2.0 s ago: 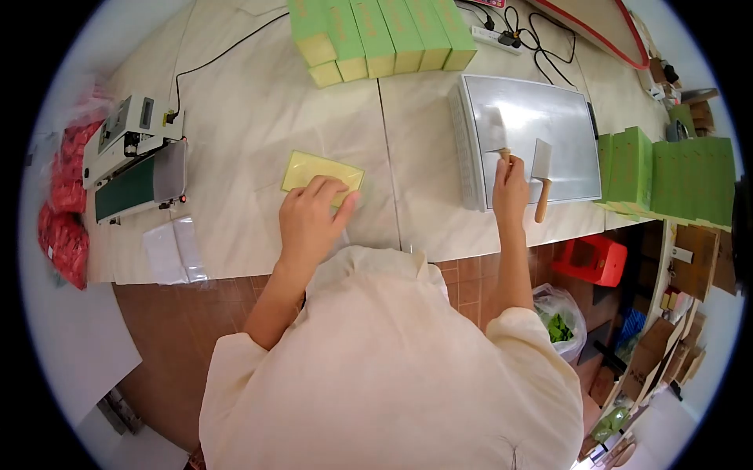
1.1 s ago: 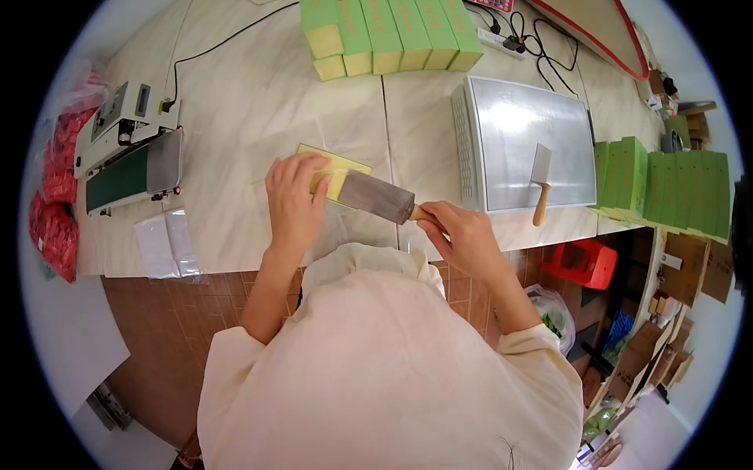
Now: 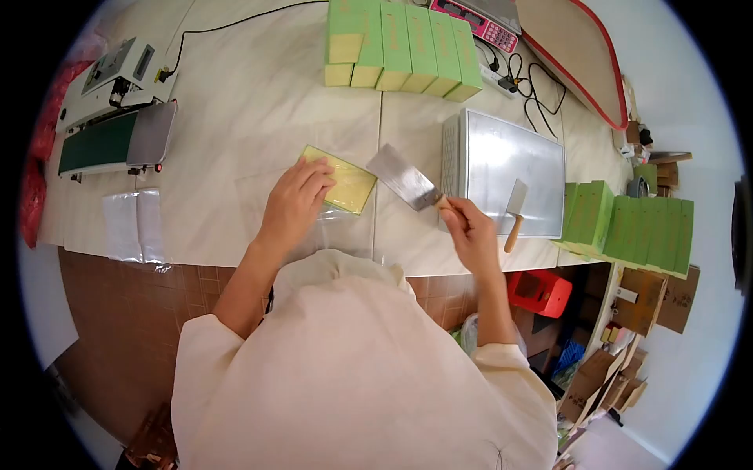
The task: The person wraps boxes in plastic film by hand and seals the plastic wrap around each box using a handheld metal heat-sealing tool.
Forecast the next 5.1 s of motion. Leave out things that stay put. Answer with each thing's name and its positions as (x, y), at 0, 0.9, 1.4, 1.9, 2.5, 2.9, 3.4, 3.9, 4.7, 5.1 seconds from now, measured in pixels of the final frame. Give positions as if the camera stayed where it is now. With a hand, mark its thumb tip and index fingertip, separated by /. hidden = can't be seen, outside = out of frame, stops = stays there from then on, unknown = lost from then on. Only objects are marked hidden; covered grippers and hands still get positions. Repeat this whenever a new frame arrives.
metal sealing spatula with wooden handle: (407, 180) (352, 193) (349, 195) (400, 212) (346, 200) (367, 202) (386, 209) (336, 174) stops
left hand: (326, 183)/(326, 181) (329, 211)/(334, 201) (333, 191)/(327, 190) (334, 181)/(324, 179) (277, 144)/(317, 135) (269, 147)/(305, 133) (266, 144)/(308, 134) (263, 143)/(313, 130) (268, 140)/(302, 136) (265, 140)/(303, 134)
right hand: (440, 214)/(444, 205) (379, 218)/(384, 207) (375, 223)/(380, 214) (439, 237)/(444, 230) (383, 225)/(389, 217) (399, 234)/(401, 219) (412, 244)/(413, 229) (362, 204)/(361, 189) (368, 207)/(373, 191) (367, 204)/(373, 195)

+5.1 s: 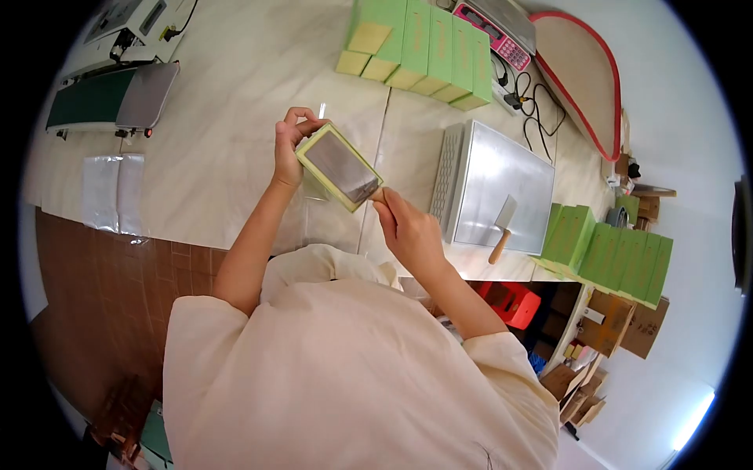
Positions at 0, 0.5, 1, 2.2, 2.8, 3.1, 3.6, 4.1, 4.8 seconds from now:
green box with yellow ends: (338, 167) (341, 170) (337, 170) (338, 170) (357, 172) (379, 180) (408, 195) (400, 189) (392, 185)
metal sealing spatula with wooden handle: (345, 168) (458, 166) (489, 192) stops
metal sealing spatula with wooden handle: (506, 216) (506, 216) (506, 216) (506, 216) (506, 216) (506, 216) (507, 216) (508, 217) (434, 207)
left hand: (276, 119)/(314, 120) (309, 138)/(313, 127) (345, 165)/(297, 126) (288, 147)/(312, 136) (317, 138)/(314, 127) (378, 182)/(370, 175) (403, 174)/(417, 174) (394, 178)/(384, 177) (408, 188)/(387, 182)
right hand: (376, 204)/(384, 195) (468, 209)/(458, 211) (485, 209)/(501, 208) (346, 206)/(377, 165) (401, 171)/(401, 171) (478, 188)/(479, 184) (499, 239)/(505, 247) (502, 235)/(501, 245) (459, 238)/(464, 232)

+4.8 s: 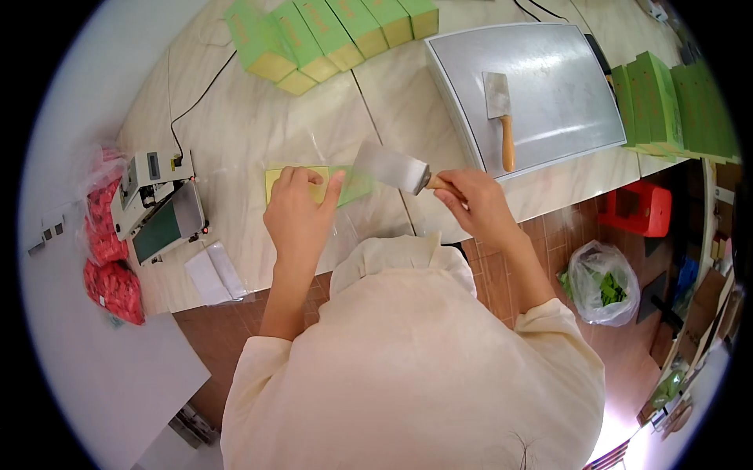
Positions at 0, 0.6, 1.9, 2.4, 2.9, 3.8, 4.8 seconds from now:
green box with yellow ends: (318, 186) (314, 188) (283, 195) (288, 191) (290, 186) (287, 191) (328, 152)
metal sealing spatula with wooden handle: (395, 169) (383, 181) (325, 198) (336, 199) (333, 213) (318, 184) (546, 112)
left hand: (335, 178)/(315, 185) (314, 176)/(306, 185) (293, 228)/(290, 206) (294, 200)/(287, 196) (294, 183)/(289, 182) (295, 180)/(294, 177) (334, 162)/(300, 138)
right hand: (439, 189)/(443, 178) (430, 197)/(431, 185) (367, 209)/(374, 201) (377, 211)/(383, 204) (375, 221)/(379, 213) (351, 188)/(355, 185) (529, 132)/(552, 122)

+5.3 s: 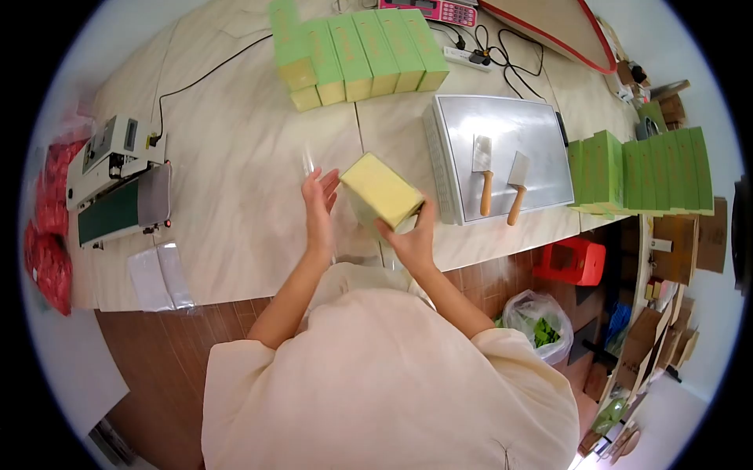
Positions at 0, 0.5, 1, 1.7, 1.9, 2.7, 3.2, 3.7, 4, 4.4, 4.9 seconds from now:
green box with yellow ends: (380, 192) (313, 195) (313, 192) (313, 194) (315, 193) (312, 192) (314, 192) stops
metal sealing spatula with wooden handle: (482, 159) (482, 159) (479, 155) (377, 215) (368, 213) (354, 197) (351, 179) (316, 198) (316, 204) (317, 210) (357, 236)
left hand: (323, 185)/(321, 172) (264, 188)/(264, 171) (345, 205)/(333, 210) (322, 200)/(315, 201) (310, 191)/(304, 190) (307, 197)/(311, 196) (297, 205)/(297, 202) (289, 222)/(299, 194) (307, 216)/(307, 210) (306, 208)/(302, 206) (309, 199)/(299, 196)
right hand: (380, 218)/(415, 191) (362, 220)/(376, 178) (481, 178)/(490, 184) (418, 236)/(422, 225) (408, 235)/(412, 224) (398, 211)/(400, 203) (390, 202)/(393, 192) (356, 219)/(357, 207) (353, 223)/(353, 211) (351, 234)/(351, 221) (402, 256)/(402, 244)

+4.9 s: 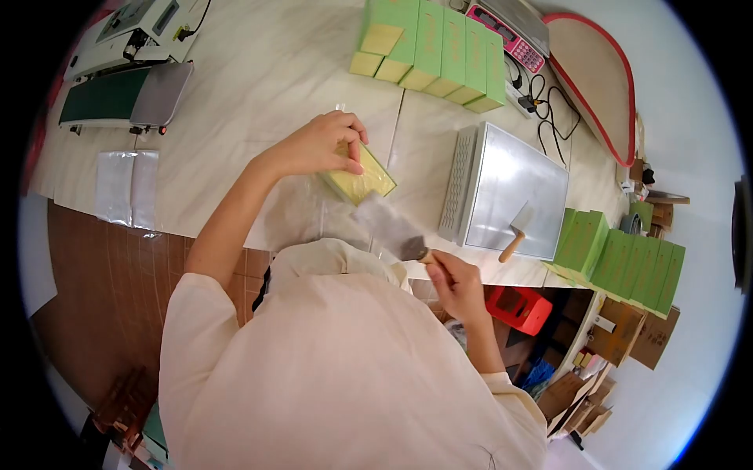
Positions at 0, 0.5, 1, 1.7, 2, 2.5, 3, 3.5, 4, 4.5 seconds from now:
green box with yellow ends: (356, 172) (355, 165) (356, 167) (352, 166) (355, 169) (358, 169) (357, 168) (355, 165) (349, 175) (384, 137)
metal sealing spatula with wooden handle: (392, 229) (361, 194) (388, 202) (369, 178) (356, 165) (364, 175) (364, 169) (440, 190) (499, 199) (501, 197)
left hand: (359, 173)/(347, 164) (323, 116)/(355, 119) (308, 115)/(349, 111) (297, 112)/(342, 112) (299, 113)/(341, 112) (298, 115)/(335, 114) (297, 115)/(332, 115) (295, 114)/(333, 115) (306, 158)/(337, 126) (353, 128)/(354, 121)
right hand: (430, 265)/(432, 252) (394, 232)/(396, 219) (417, 243)/(421, 228) (396, 223)/(400, 210) (383, 206)/(386, 193) (387, 216)/(392, 204) (388, 211)/(393, 199) (448, 216)/(450, 213) (490, 219)/(502, 221) (382, 174)/(408, 157)

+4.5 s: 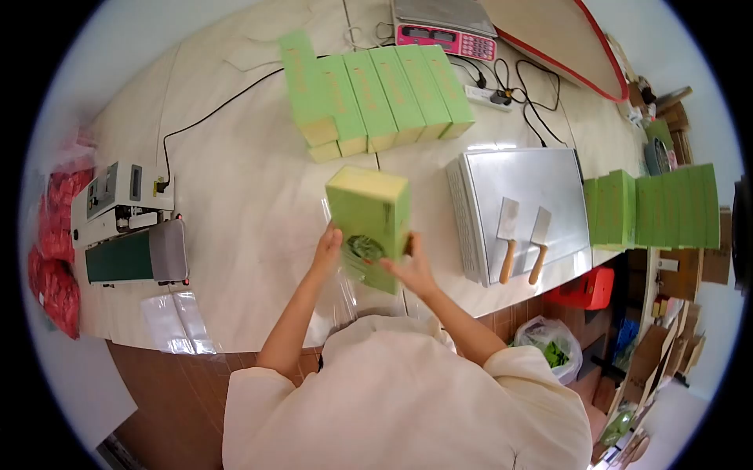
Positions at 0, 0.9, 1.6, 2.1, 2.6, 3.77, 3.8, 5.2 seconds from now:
green box with yellow ends: (368, 226) (351, 93) stops
green box with yellow ends: hidden hidden (624, 218) (613, 207) (551, 239) (364, 299) (356, 298) (323, 276)
left hand: (337, 229)/(339, 215) (352, 282)/(330, 257) (367, 287)/(347, 263) (380, 304)/(363, 283) (475, 271)/(491, 264) (321, 312)/(300, 287) (321, 312)/(299, 288) (294, 280)/(263, 262)
right hand: (380, 261)/(399, 230) (387, 102)/(400, 85) (609, 245)/(630, 250) (611, 213)/(629, 209) (567, 272)/(594, 231) (367, 321)/(385, 287) (359, 320)/(375, 287) (321, 295)/(327, 267)

